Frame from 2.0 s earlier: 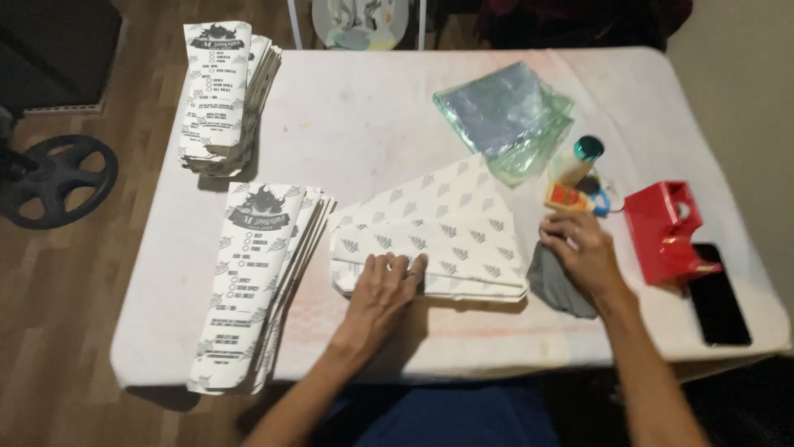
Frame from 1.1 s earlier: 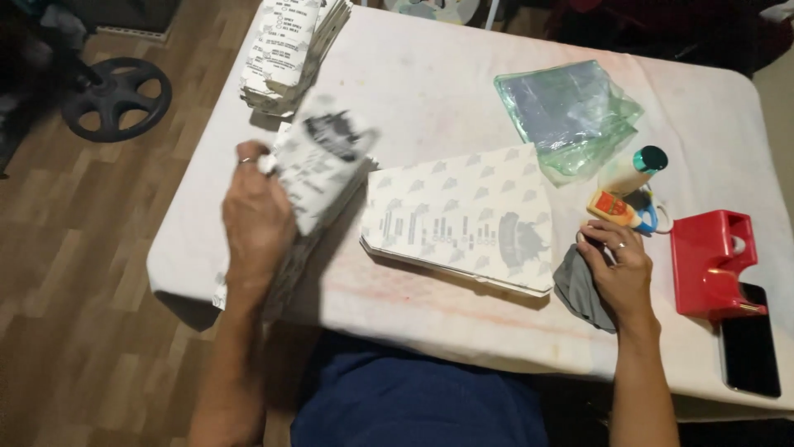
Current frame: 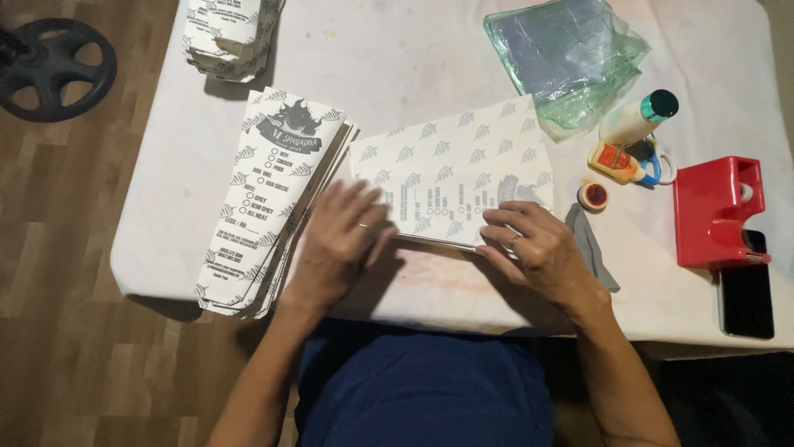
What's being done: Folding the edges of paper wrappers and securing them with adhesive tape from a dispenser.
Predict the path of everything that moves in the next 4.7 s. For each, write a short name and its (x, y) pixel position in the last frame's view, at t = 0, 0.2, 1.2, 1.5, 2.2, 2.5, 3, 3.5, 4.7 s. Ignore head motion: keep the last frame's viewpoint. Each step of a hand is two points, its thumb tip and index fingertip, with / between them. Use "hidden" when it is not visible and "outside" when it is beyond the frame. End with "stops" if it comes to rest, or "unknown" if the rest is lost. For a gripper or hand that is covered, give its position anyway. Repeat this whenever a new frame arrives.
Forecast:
left hand: (395, 227)/(386, 208) (421, 235)/(422, 220) (417, 231)/(419, 218) (419, 224)/(414, 217) (415, 226)/(412, 222) (369, 221)/(366, 221) (370, 204)/(356, 213) (369, 203)/(348, 209) (432, 278)/(431, 224)
right hand: (477, 244)/(483, 235) (478, 244)/(481, 234) (482, 238)/(482, 234) (479, 243)/(478, 234) (426, 230)/(425, 229) (426, 229)/(428, 232) (427, 217)/(431, 219) (429, 218)/(434, 214) (478, 227)/(497, 227)

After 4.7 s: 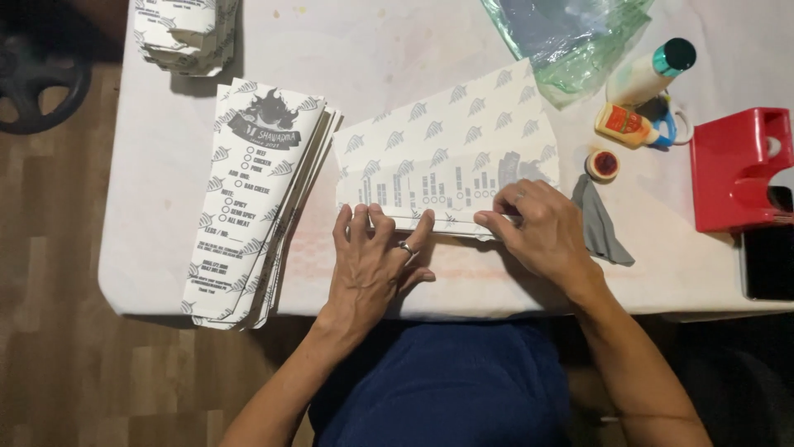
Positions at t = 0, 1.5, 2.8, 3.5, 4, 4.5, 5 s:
printed paper shawarma wrapper: (449, 155) (452, 154) (449, 172) (442, 170) (452, 169) (450, 161) (451, 155)
small round cap with red center: (602, 165) hidden (453, 227) (399, 212) hidden hidden hidden
left hand: (435, 273)/(429, 216) (435, 271)/(428, 215) (440, 276)/(404, 200) (423, 226)/(401, 208) (364, 206)/(350, 189) (335, 203)/(321, 188) (348, 236)/(343, 215)
right hand: (480, 214)/(501, 212) (451, 240)/(448, 227) (454, 246)/(450, 211) (476, 236)/(474, 223) (478, 233)/(478, 222) (473, 237)/(477, 216) (477, 216)/(478, 215)

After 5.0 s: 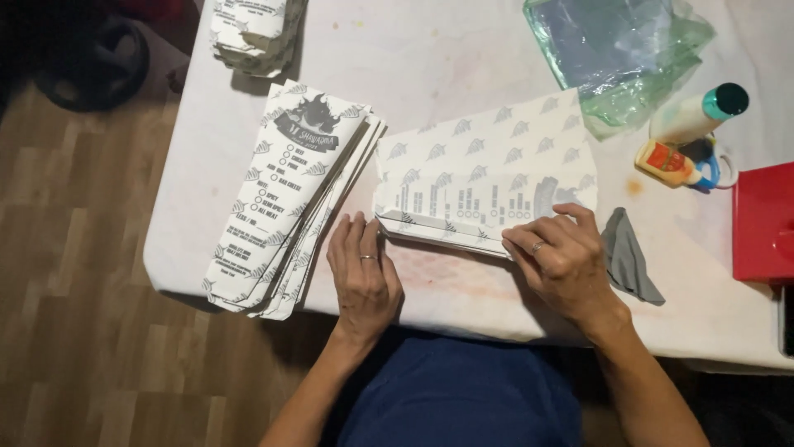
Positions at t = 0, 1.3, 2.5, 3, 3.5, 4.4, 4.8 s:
printed paper shawarma wrapper: (488, 174) (485, 171) (486, 194) (491, 197) (495, 199) (495, 204) (491, 205)
left hand: (379, 241)/(377, 221) (481, 255)/(468, 214) (431, 204)/(435, 200) (427, 206)/(433, 202) (439, 207)/(447, 208) (499, 268)/(495, 212) (474, 231)/(501, 217)
right hand: (508, 236)/(509, 236) (490, 102)/(490, 110) (482, 217)/(481, 219) (530, 229)/(530, 229) (542, 234)/(546, 235) (551, 254)/(546, 237) (384, 284)/(355, 233)

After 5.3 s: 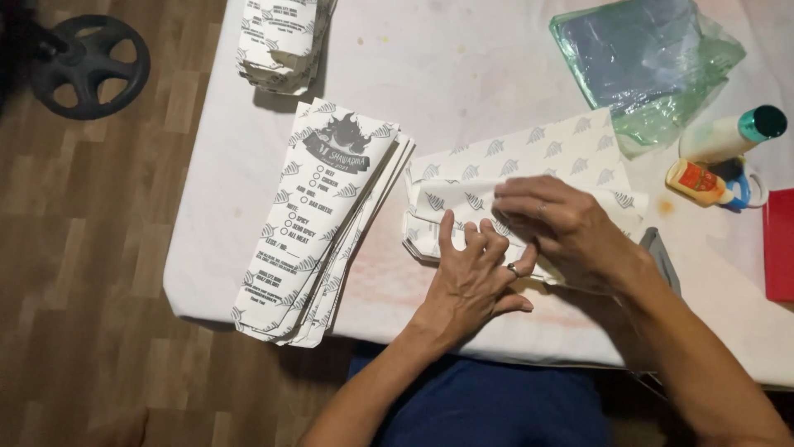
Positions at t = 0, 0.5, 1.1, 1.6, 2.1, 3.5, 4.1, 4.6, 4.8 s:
printed paper shawarma wrapper: (521, 226) (521, 223) (538, 207) (531, 217) (528, 225) (320, 210) (314, 217) stops
printed paper shawarma wrapper: (533, 153) (533, 153) (533, 153) (533, 153) (533, 153) (521, 195) stops
left hand: (539, 312)/(529, 253) (535, 307)/(526, 248) (530, 300)/(520, 263) (541, 294)/(537, 237) (509, 252)/(513, 250) (364, 252)/(313, 206) (442, 257)/(428, 203) (436, 258)/(429, 223) (436, 257)/(428, 224)
right hand: (512, 220)/(495, 209) (499, 201)/(488, 192) (400, 202)/(395, 188) (656, 225)/(657, 208) (608, 282)/(613, 273) (546, 273)/(551, 264) (587, 293)/(608, 251) stops

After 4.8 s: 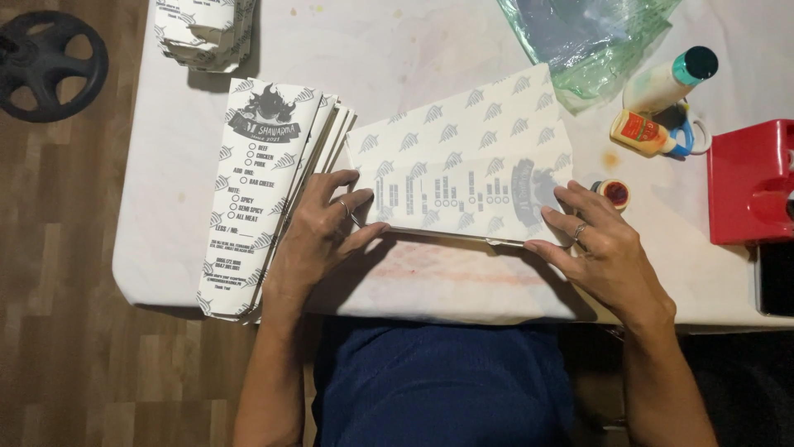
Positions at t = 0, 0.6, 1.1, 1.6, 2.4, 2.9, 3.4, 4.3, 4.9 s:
left hand: (380, 226)/(367, 193) (430, 228)/(420, 207) (431, 227)/(419, 211) (428, 231)/(420, 207) (427, 229)/(419, 211) (433, 214)/(421, 208) (425, 211)/(418, 212) (377, 215)/(375, 213) (369, 218)/(361, 217)
right hand: (531, 247)/(544, 212) (541, 238)/(541, 215) (540, 236)/(542, 216) (535, 247)/(545, 212) (537, 219)/(542, 212) (533, 220)/(538, 213) (460, 224)/(461, 220) (431, 221)/(433, 224) (426, 225)/(434, 226)

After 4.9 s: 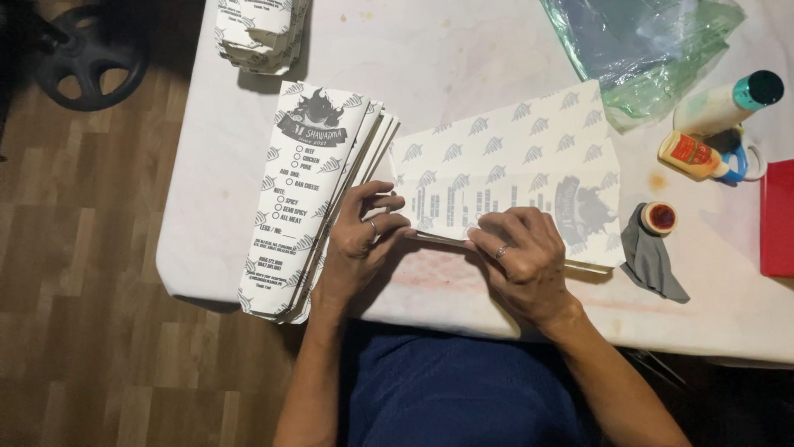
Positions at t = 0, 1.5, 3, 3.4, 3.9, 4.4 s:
left hand: (412, 226)/(404, 225) (431, 232)/(436, 225) (485, 296)/(490, 233) (485, 297)/(491, 232) (489, 293)/(493, 231) (487, 290)/(492, 231)
right hand: (468, 237)/(475, 238) (481, 224)/(491, 221) (539, 234)/(548, 233) (562, 241)/(569, 243) (555, 241)/(560, 232) (600, 249)/(612, 234)

